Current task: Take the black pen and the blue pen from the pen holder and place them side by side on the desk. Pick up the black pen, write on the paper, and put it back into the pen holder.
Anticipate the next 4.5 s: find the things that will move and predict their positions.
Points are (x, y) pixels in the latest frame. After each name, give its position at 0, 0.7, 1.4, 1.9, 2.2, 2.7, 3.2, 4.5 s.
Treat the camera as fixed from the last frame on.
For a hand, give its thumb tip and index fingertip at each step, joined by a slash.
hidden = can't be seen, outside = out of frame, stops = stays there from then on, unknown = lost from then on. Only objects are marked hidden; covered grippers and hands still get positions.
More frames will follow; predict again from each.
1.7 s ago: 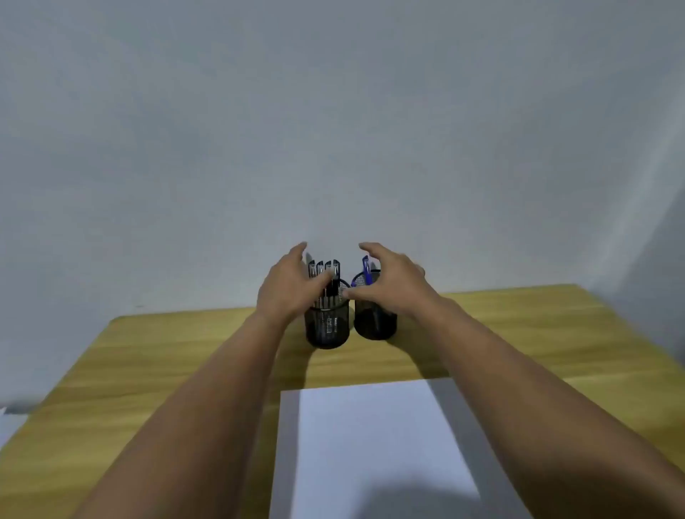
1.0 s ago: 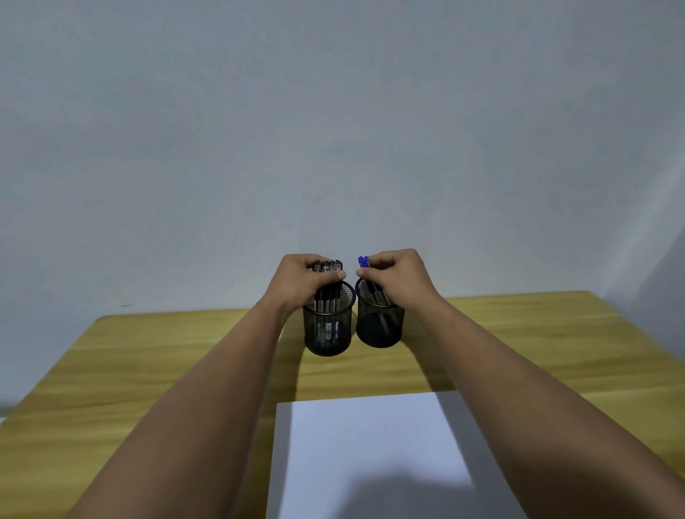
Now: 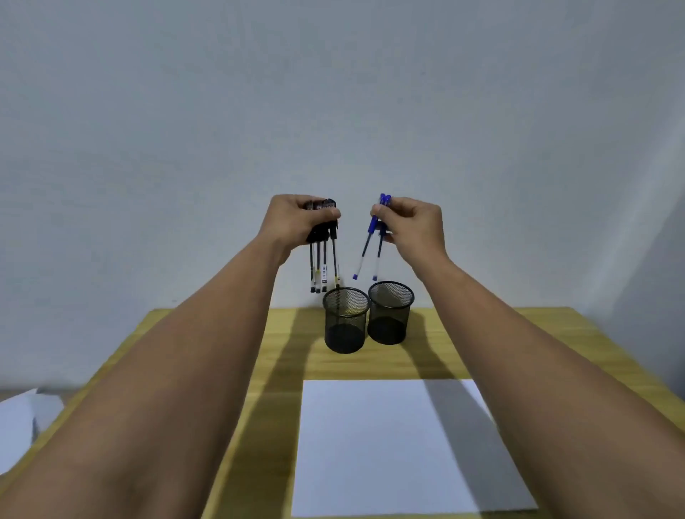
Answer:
black pen: (325, 248) (228, 383) (233, 392) (233, 392) (233, 392) (232, 401) (294, 343) (476, 299)
black pen: (318, 248) (221, 388) (206, 389) stops
black pen with white label: (311, 248) (214, 389) (121, 454) (147, 435) (170, 408) (177, 400) hidden hidden
black pen: (334, 246) (230, 383) (235, 406) stops
pair of blue pens: (374, 237) (272, 374) (251, 403) (244, 409) (255, 402) stops
black pen cap: hidden hidden hidden hidden hidden hidden (264, 335) (288, 353)
left hand: (340, 215)/(330, 211) (251, 343)/(246, 341) (153, 391)/(126, 395) (173, 408)/(166, 405) (192, 383)/(184, 381) (203, 363)/(192, 367) (277, 344)/(282, 331) (291, 350)/(287, 374)
right hand: (375, 211)/(376, 209) (266, 344)/(281, 349) (260, 358)/(276, 352) (281, 374)/(273, 372) (262, 360)/(264, 355) (226, 368)/(238, 369) (292, 342)/(293, 347) (469, 296)/(458, 307)

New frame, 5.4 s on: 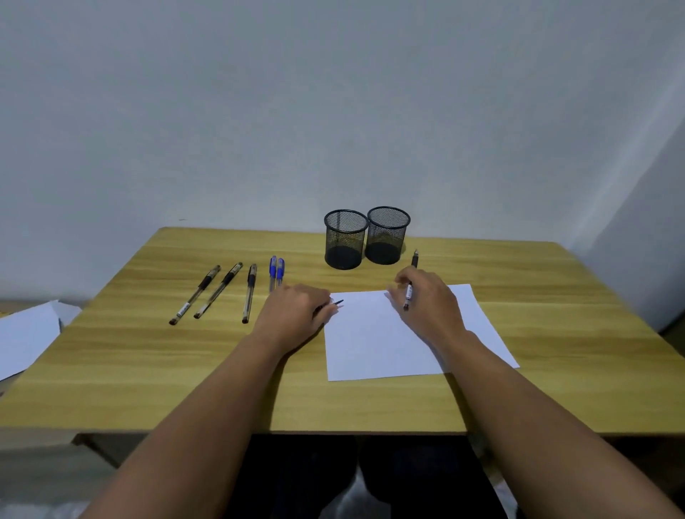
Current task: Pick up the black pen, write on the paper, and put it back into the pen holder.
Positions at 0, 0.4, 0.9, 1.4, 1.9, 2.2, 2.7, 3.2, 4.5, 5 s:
black pen: (411, 280) (375, 266) (374, 274) (372, 270) (366, 275) (364, 277) (354, 278) (352, 276) (356, 273) (358, 273)
black pen cap: (334, 304) (330, 303) (322, 296) (314, 289) (306, 282) stops
left hand: (334, 303)/(321, 313) (328, 305)/(325, 304) (315, 288)/(311, 280) (335, 318)/(320, 288) (332, 319)/(320, 284) (336, 332)/(320, 288) stops
right hand: (392, 285)/(400, 284) (365, 257)/(350, 257) (366, 264)/(351, 263) (354, 251)/(347, 267) (345, 267)/(339, 274) (342, 267)/(337, 276) (326, 269)/(333, 286) (327, 276)/(335, 292) (340, 276)/(344, 289) (342, 274)/(346, 289)

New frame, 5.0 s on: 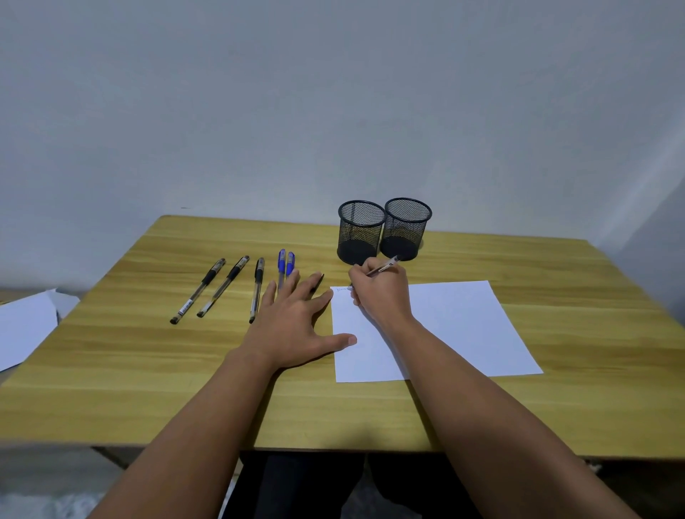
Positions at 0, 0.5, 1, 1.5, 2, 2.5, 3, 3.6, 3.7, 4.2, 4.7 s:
black pen: (376, 271) (374, 271) (380, 269) (417, 249) (423, 231) (395, 241) (381, 255) (381, 197) (382, 197) (359, 190) (357, 209)
black pen cap: (319, 280) (319, 280) (319, 280) (319, 280) (323, 281) (332, 255) (349, 251) (362, 188) (359, 169) (360, 167) hidden
left hand: (353, 337)/(332, 288) (353, 337)/(332, 288) (353, 338)/(333, 288) (351, 334)/(335, 285) (327, 284)/(313, 286) (332, 253)/(333, 253) (350, 252)/(355, 250) (360, 180)/(364, 177) (360, 165)/(355, 146) (373, 235)/(344, 211) (359, 231)/(331, 203)
right hand: (357, 271)/(363, 288) (359, 273)/(364, 289) (360, 272)/(372, 287) (390, 225)/(396, 251) (419, 215)/(421, 229) (412, 255)/(409, 247) (400, 266)/(402, 260) (394, 210)/(390, 203) (384, 205)/(379, 197) (357, 202)/(361, 191) (358, 178)/(356, 173)

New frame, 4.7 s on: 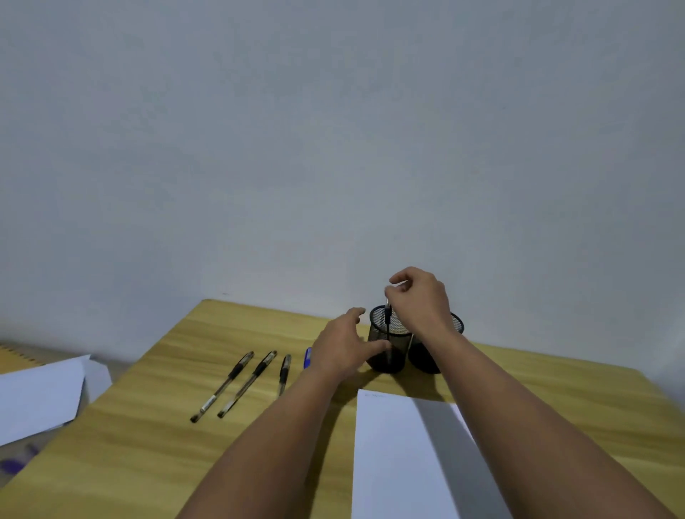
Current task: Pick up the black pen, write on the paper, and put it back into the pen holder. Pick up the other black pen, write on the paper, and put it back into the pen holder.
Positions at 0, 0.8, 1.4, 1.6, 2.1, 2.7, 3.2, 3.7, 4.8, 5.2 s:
black pen: (247, 384) (237, 393) (287, 347) (322, 347) (455, 338) (478, 348) (440, 380) (426, 389) stops
black pen cap: hidden hidden (277, 321) (297, 343) (319, 359) (342, 376) (349, 369) stops
left hand: (389, 341)/(363, 307) (236, 358)/(240, 354) (255, 347)/(254, 311) (304, 349)/(308, 334) (420, 363)/(413, 381) (338, 380)/(331, 382) (373, 429)/(366, 396) (378, 432)/(365, 387) (388, 455)/(365, 389) (387, 454)/(365, 389)
right hand: (391, 289)/(389, 284) (258, 369)/(266, 369) (283, 341)/(293, 351) (332, 348)/(332, 351) (429, 332)/(422, 345) (460, 340)/(453, 356) (405, 360)/(410, 386) (395, 372)/(396, 395) (399, 383)/(403, 403) (403, 381)/(407, 402)

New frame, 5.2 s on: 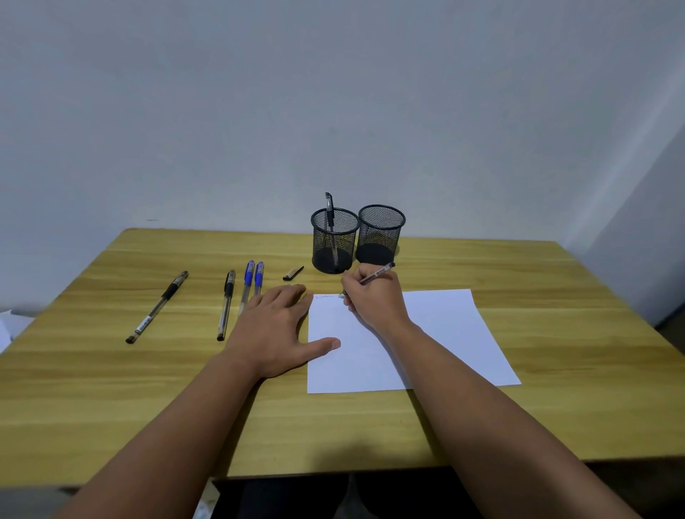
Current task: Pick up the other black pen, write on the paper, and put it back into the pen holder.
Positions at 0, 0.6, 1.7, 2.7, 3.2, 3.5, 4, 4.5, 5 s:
black pen: (370, 277) (371, 276) (375, 275) (397, 268) (406, 246) (388, 233) (369, 231) (348, 266) (351, 261)
black pen cap: (293, 273) (293, 273) (293, 273) (293, 273) (293, 273) (296, 273) (299, 273) (308, 266) (316, 263)
left hand: (335, 339)/(312, 290) (335, 339)/(312, 289) (336, 339)/(311, 290) (335, 340)/(312, 290) (338, 336)/(314, 287) (300, 278)/(291, 266) (294, 269)/(290, 265) (299, 268)/(305, 264) (304, 263)/(312, 259)
right hand: (349, 278)/(354, 296) (354, 278)/(362, 295) (357, 277)/(367, 294) (372, 267)/(376, 279) (421, 218)/(388, 238) (393, 229)/(396, 234) (381, 246)/(380, 238) (363, 271)/(359, 265) (370, 268)/(364, 262)

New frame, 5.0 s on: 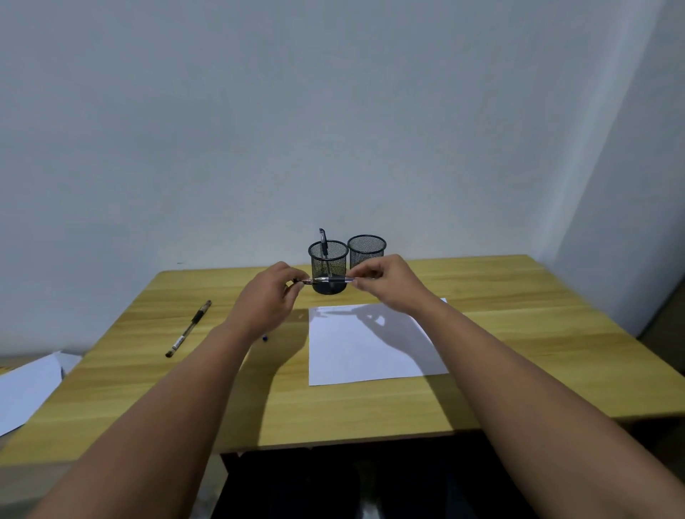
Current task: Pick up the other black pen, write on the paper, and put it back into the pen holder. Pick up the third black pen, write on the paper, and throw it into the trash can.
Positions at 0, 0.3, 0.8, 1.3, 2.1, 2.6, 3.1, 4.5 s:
black pen: (339, 279) (336, 278) (347, 273) (339, 222) (331, 244) (327, 257) stops
black pen with white label: (188, 329) (188, 329) (188, 329) (188, 329) (185, 326) (182, 324) (186, 316) (394, 261)
black pen cap: (310, 281) (316, 278) (331, 234) (342, 200) hidden hidden hidden hidden
black pen cap: hidden hidden hidden hidden hidden (200, 305) (176, 309) (295, 305)
left hand: (301, 282)/(308, 279) (311, 280)/(317, 278) (322, 245)/(327, 242) (338, 266)/(302, 244) (229, 278)/(220, 274) (163, 316)/(176, 315) (171, 315)/(183, 301) (284, 305)/(283, 311)
right hand: (354, 283)/(349, 279) (352, 284)/(348, 279) (348, 279)/(346, 272) (338, 231)/(338, 226) (273, 256)/(272, 258) (190, 322)/(206, 322) (186, 321)/(205, 312) (385, 253)/(386, 263)

